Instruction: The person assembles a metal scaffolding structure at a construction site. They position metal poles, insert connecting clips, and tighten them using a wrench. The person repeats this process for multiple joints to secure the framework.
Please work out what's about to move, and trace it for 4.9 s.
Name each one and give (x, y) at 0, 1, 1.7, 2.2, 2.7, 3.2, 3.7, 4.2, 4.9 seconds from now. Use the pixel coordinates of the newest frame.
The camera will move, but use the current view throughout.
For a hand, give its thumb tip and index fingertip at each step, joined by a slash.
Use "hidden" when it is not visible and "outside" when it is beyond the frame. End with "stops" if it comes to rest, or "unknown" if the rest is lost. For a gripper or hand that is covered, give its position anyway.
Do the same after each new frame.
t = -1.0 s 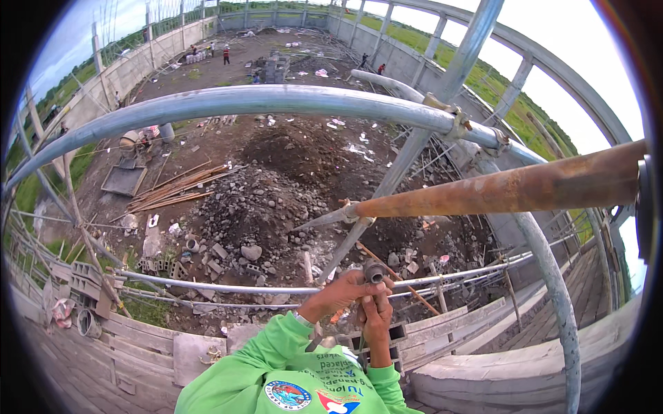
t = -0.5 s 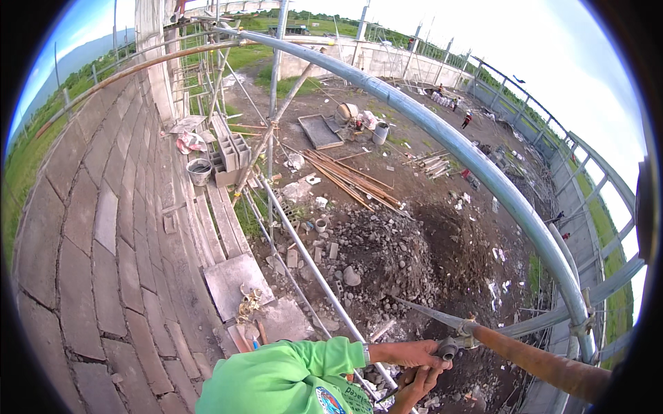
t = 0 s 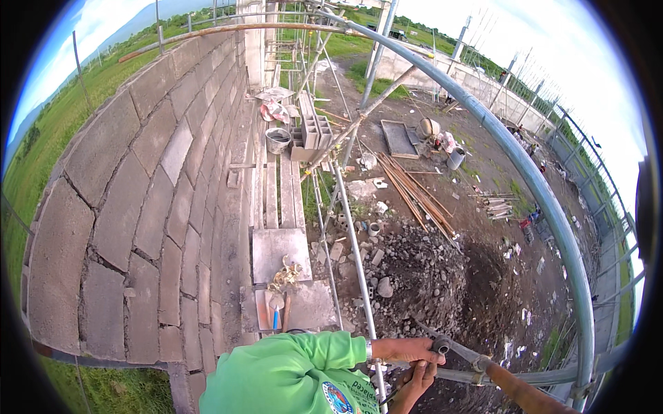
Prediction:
metal ratchet socket wrench: (438, 349) (437, 397) (416, 408) outside (415, 405) (418, 400) outside outside hidden
left hand: (444, 360)/(434, 364) (439, 406)/(433, 412) outside outside outside outside (562, 395)/(589, 366) (576, 387)/(587, 381) unknown
right hand: (423, 360)/(421, 356) (418, 402)/(427, 398) (399, 406)/(405, 406) outside (393, 402)/(398, 404) (395, 401)/(394, 401) outside outside unknown

